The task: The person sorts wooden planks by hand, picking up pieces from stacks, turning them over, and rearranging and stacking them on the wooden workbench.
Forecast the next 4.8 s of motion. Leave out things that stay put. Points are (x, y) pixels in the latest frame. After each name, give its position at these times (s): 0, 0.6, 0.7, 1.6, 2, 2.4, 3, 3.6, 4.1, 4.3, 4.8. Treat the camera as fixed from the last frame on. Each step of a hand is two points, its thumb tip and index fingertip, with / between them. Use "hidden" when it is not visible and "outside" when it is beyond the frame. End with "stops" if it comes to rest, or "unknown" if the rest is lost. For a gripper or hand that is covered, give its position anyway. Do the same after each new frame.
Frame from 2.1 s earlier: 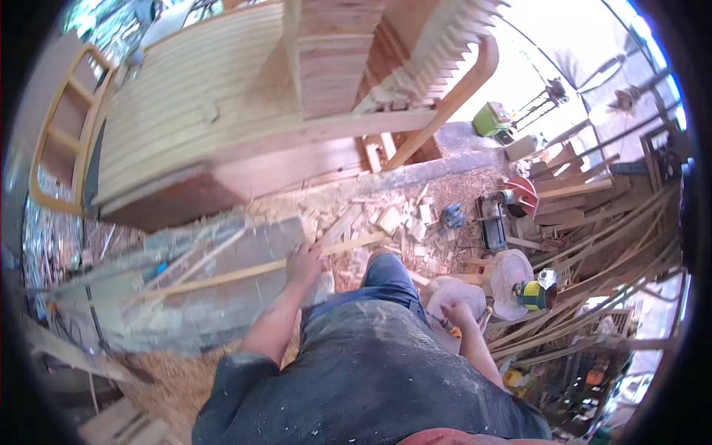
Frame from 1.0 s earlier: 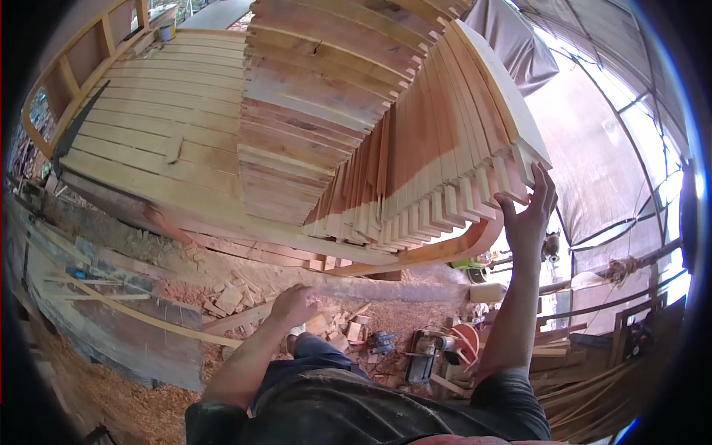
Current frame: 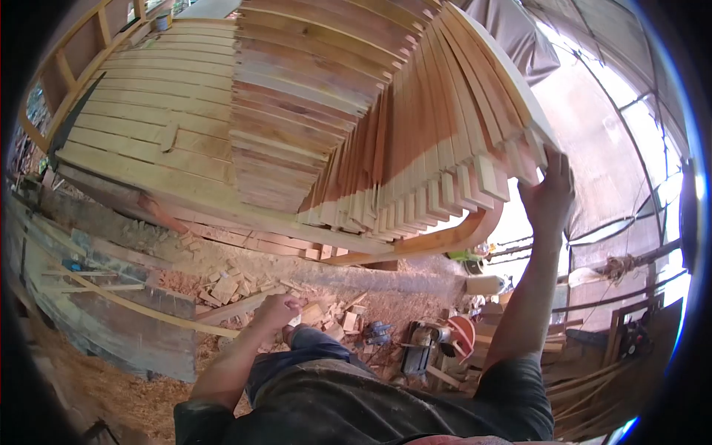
bundle of wide pale planks with tenon ends: (469, 117) (464, 127) (460, 123) (443, 239) (460, 242) (457, 228) (448, 215) (363, 262) (361, 250) (356, 255) (331, 309)
small stack of wide pale planks with tenon ends: (506, 87) (517, 110) (519, 107) (551, 222) (539, 129) (539, 113) (549, 64) (517, 95) (532, 116) (529, 111) (510, 105)
left hand: (301, 309)/(299, 304) (492, 188)/(481, 198) (488, 186)/(480, 194) (434, 355)/(427, 325) (422, 364)/(413, 333) (401, 299)/(379, 272) (427, 267)/(421, 253) (276, 367)/(293, 312) (267, 362)/(286, 311) (256, 366)/(277, 306) outside/(226, 377)
right hand: (526, 166)/(544, 146) (522, 183)/(539, 157) (521, 184)/(537, 158) (498, 354)/(533, 346) (533, 253)/(554, 216) (559, 206)/(578, 176) (592, 96)/(604, 71) (543, 172)/(556, 135) (541, 194)/(505, 185) (566, 169)/(543, 152) (552, 167)/(533, 159)

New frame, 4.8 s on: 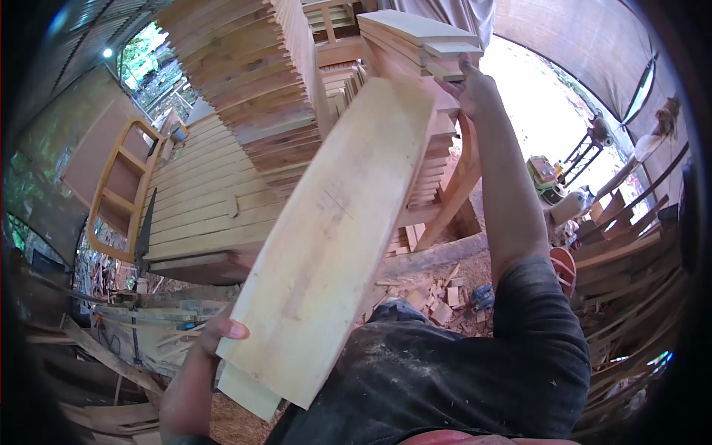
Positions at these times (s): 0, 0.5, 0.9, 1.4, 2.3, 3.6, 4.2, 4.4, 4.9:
bundle of wide pale planks with tenon ends: (328, 234) (319, 266) (316, 267) (303, 296) (253, 361) outside hidden hidden hidden
left hand: (240, 335)/(275, 299) (235, 357)/(271, 318) (232, 355)/(267, 316) (215, 375)/(252, 337) (220, 402)/(220, 360) outside unknown
right hand: (463, 55)/(456, 61) (454, 68)/(447, 71) (454, 67)/(444, 71) (450, 200)/(406, 193) (351, 302)/(332, 272) outside unknown

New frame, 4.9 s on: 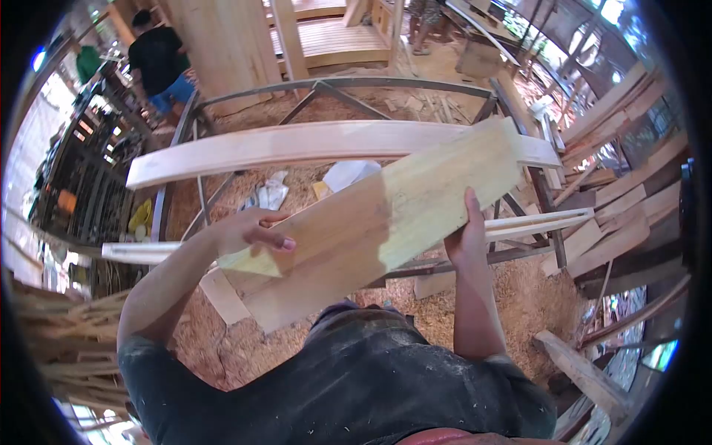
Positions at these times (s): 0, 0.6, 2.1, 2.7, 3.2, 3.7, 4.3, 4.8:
bundle of wide pale planks with tenon ends: (373, 225) (346, 139) (354, 331) hidden hidden hidden hidden hidden
left hand: (288, 247)/(294, 223) (303, 142)/(309, 149) (372, 436)/(367, 435) outside outside outside unknown
right hand: (474, 190)/(459, 179) (408, 133)/(402, 150) (366, 409)/(352, 405) outside outside outside outside unknown

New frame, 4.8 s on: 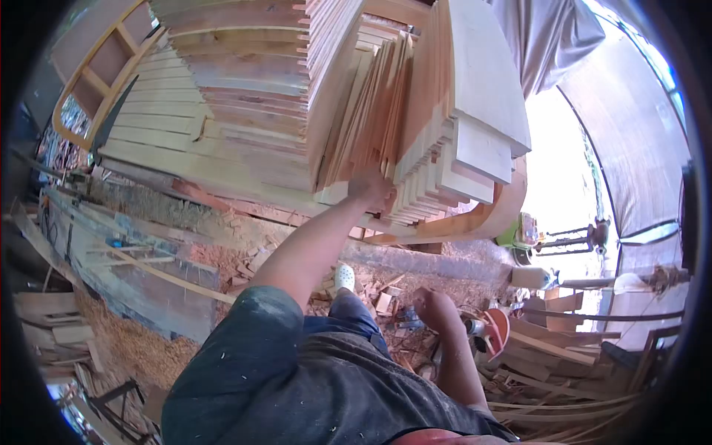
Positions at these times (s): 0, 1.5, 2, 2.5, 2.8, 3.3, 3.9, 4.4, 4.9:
bundle of thin wooden slats: hidden (348, 162) (346, 160) (333, 193) (333, 234) (386, 247) (101, 317) (88, 296) (103, 313)
left hand: (388, 182)/(379, 178) (334, 200)/(314, 196) (334, 191)/(337, 203) (338, 188)/(347, 201) (360, 190)/(360, 199) (288, 319)/(290, 268) (106, 315)/(88, 295) (113, 306)/(93, 293) (98, 304)/(79, 293)
right hand: (417, 301)/(421, 299) (337, 226)/(341, 226) (337, 218)/(346, 208) (326, 245)/(337, 224) (323, 281)/(321, 261) (296, 281)/(296, 262) (200, 312)/(185, 284) (301, 268)/(297, 252) (304, 273)/(305, 261)

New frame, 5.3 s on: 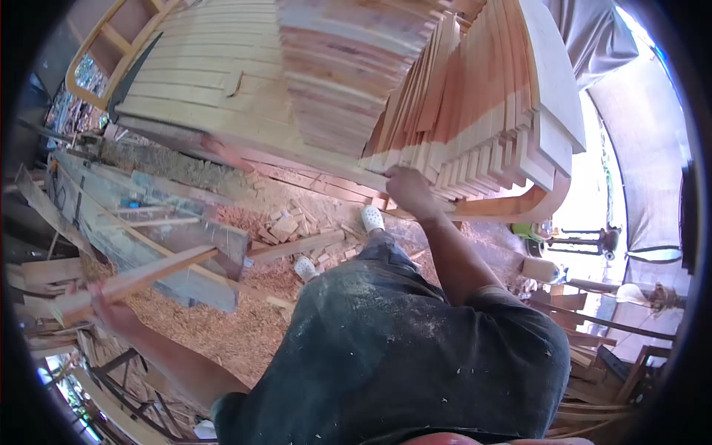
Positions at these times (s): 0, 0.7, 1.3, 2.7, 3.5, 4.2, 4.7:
bundle of thin wooden slats: (139, 278) (138, 283) (118, 277) (131, 281) (131, 275) (137, 281) (137, 280)
thin reddish and pale wooden slat: hidden (448, 98) (439, 148) (398, 102) (408, 115) (389, 104) (389, 101)
left hand: (93, 287)/(79, 283) (90, 294)/(77, 296) (82, 265)/(69, 260) (83, 280)/(70, 278) (86, 269)/(72, 266) (86, 284)/(73, 283) (94, 283)/(77, 282)
right hand: (390, 183)/(391, 175) (433, 143)/(432, 141) (433, 198)/(435, 197) (377, 153)/(372, 157) (389, 154)/(390, 159) (369, 159)/(363, 162) (354, 167)/(355, 167)

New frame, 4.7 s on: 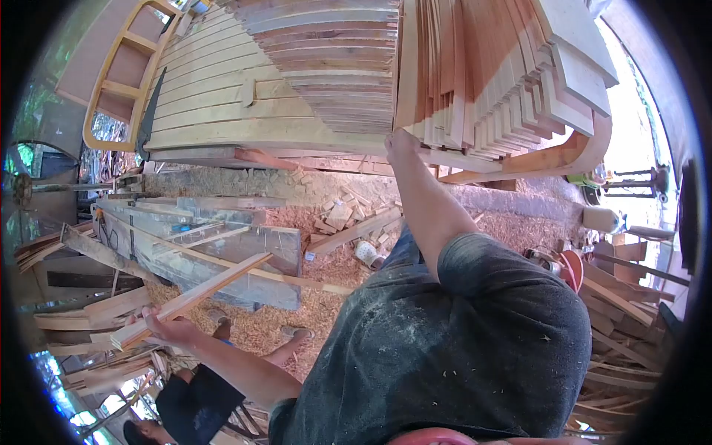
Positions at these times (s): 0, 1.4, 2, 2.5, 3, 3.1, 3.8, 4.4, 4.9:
bundle of thin wooden slats: (191, 299) (190, 302) (194, 303) (189, 298) (182, 286) (184, 287) (192, 296) (189, 291) (188, 292)
thin wooden slat: hidden hidden hidden (412, 56) (420, 72) (418, 77) (416, 67) stops
left hand: (151, 310)/(135, 313) (149, 315)/(136, 318) (162, 314)/(151, 317) (152, 305)/(137, 311) (136, 284)/(125, 286) (137, 284)/(124, 286) (142, 312)/(138, 310) (142, 300)/(131, 303) (146, 299)/(132, 304)
right hand: (389, 144)/(390, 144) (407, 132)/(410, 132) (403, 129)/(403, 124) (415, 119)/(412, 115) (420, 132)/(431, 118) (417, 138)/(426, 126) (401, 134)/(401, 132) (401, 132)/(407, 128) (402, 125)/(404, 123)

